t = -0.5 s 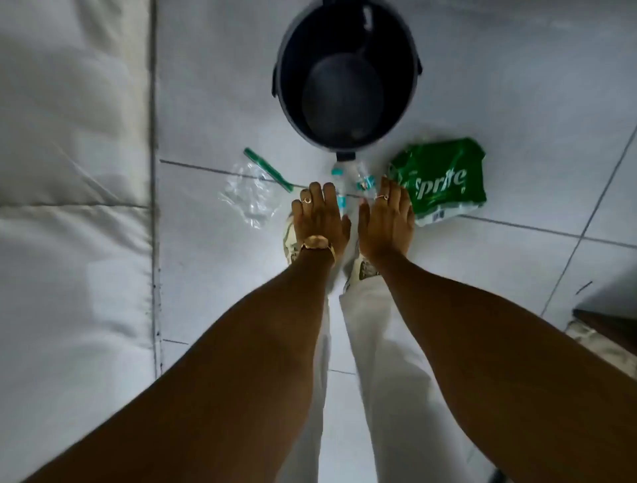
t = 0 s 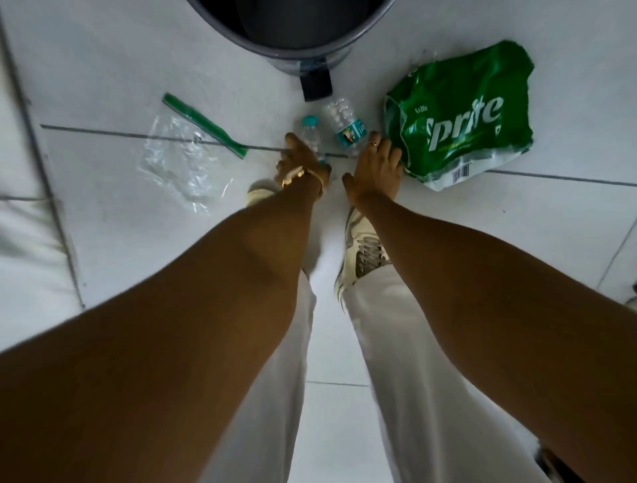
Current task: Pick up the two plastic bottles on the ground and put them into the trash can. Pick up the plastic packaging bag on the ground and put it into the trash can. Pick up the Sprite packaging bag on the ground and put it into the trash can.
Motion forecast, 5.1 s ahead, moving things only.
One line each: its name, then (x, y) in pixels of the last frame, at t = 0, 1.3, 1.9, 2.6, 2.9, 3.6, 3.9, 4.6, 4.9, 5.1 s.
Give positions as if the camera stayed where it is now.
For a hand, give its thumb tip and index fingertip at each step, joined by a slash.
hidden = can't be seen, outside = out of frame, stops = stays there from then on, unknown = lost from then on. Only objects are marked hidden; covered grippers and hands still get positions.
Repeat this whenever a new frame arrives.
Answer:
slim clear plastic bottle with teal label: (314, 141) outside outside outside hidden hidden hidden hidden hidden hidden
clear zip bag with green seal: (187, 155) (187, 155) (180, 150) (146, 94) outside outside outside hidden hidden hidden
green Sprite packaging bag: (461, 116) (461, 116) (461, 116) (461, 116) (461, 116) (466, 110) (503, 48) outside outside outside
left hand: (327, 167)/(293, 142) outside (217, 156)/(171, 172) (176, 121)/(177, 128) outside outside outside outside outside outside
right hand: (351, 173)/(378, 134) outside (205, 158)/(221, 157) (191, 103)/(206, 101) outside (423, 170)/(409, 166) (455, 141)/(457, 147) outside outside outside

